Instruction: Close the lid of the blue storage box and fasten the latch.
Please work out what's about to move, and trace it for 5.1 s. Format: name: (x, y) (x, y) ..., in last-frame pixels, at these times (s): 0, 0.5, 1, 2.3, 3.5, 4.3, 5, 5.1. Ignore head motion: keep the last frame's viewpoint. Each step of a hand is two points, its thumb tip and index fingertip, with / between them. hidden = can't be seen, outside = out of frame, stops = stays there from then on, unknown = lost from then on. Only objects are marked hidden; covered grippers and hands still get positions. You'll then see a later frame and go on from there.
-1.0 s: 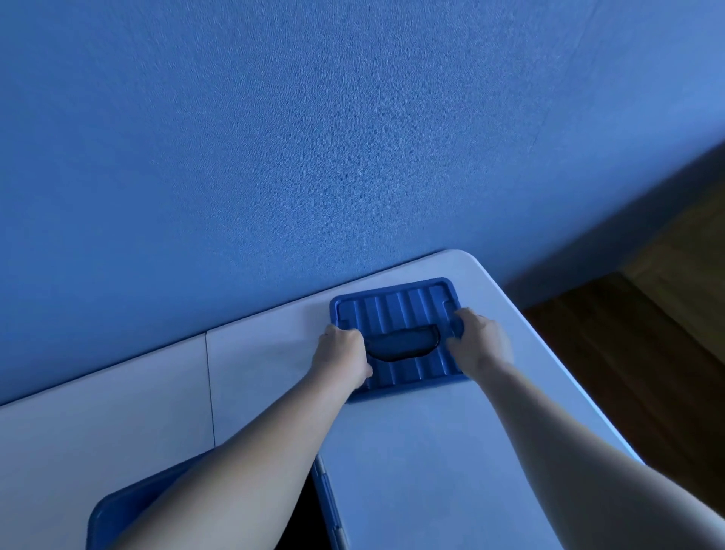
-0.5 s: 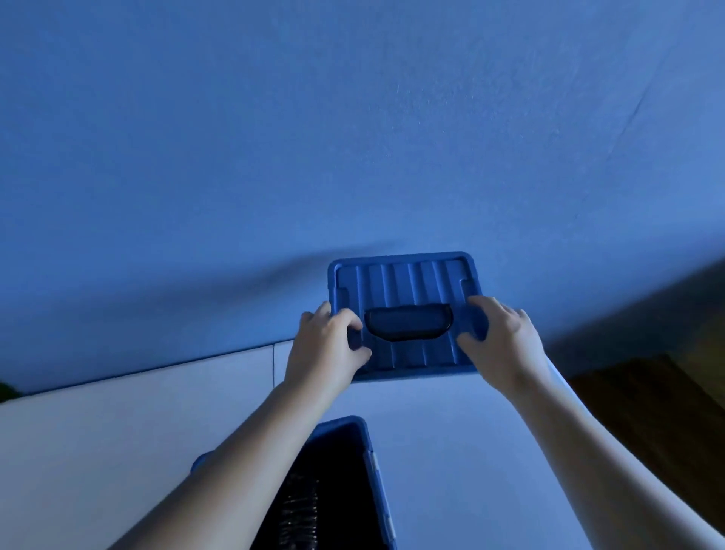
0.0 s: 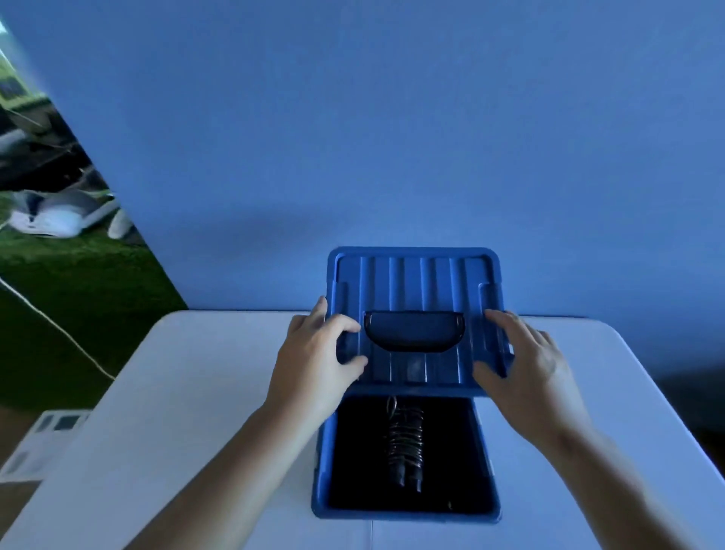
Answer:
blue ribbed lid with handle: (415, 322) (399, 411) (403, 436) (403, 443) stops
left hand: (363, 358)/(357, 331) (337, 432)/(336, 391) (343, 448)/(326, 424) (301, 424)/(326, 443) (328, 438)/(319, 434) (468, 468)/(455, 389) stops
right hand: (482, 371)/(488, 317) (469, 457)/(474, 400) (463, 476)/(469, 454) (326, 473)/(331, 387) (324, 478)/(332, 389) (498, 442)/(473, 435) (468, 430)/(472, 443) (458, 431)/(462, 441)

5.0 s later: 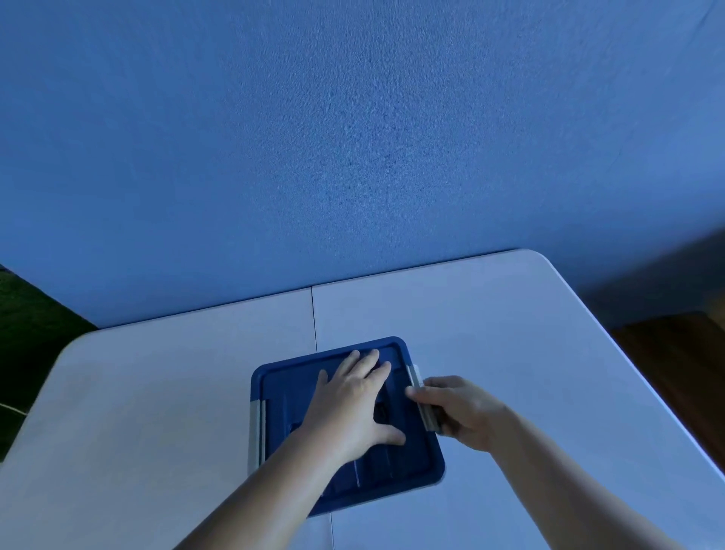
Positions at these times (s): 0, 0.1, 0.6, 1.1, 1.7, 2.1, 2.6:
blue ribbed lid with handle: (346, 424) (346, 424) (346, 424) (342, 424) (326, 355) (313, 300) (311, 286)
blue storage box with gray latches: (346, 434) (346, 434) (346, 434) (346, 436) (331, 370) (317, 319) (316, 305)
left hand: (408, 435)/(387, 355) (407, 434)/(388, 355) (392, 426)/(368, 355) (319, 510)/(250, 423) (304, 414)/(245, 353) (291, 343)/(246, 299) (289, 328)/(252, 292)
right hand: (404, 395)/(411, 405) (394, 398)/(402, 406) (381, 403)/(406, 353) (382, 515)/(404, 396) (353, 411)/(379, 329) (332, 341)/(361, 277) (332, 322)/(358, 265)

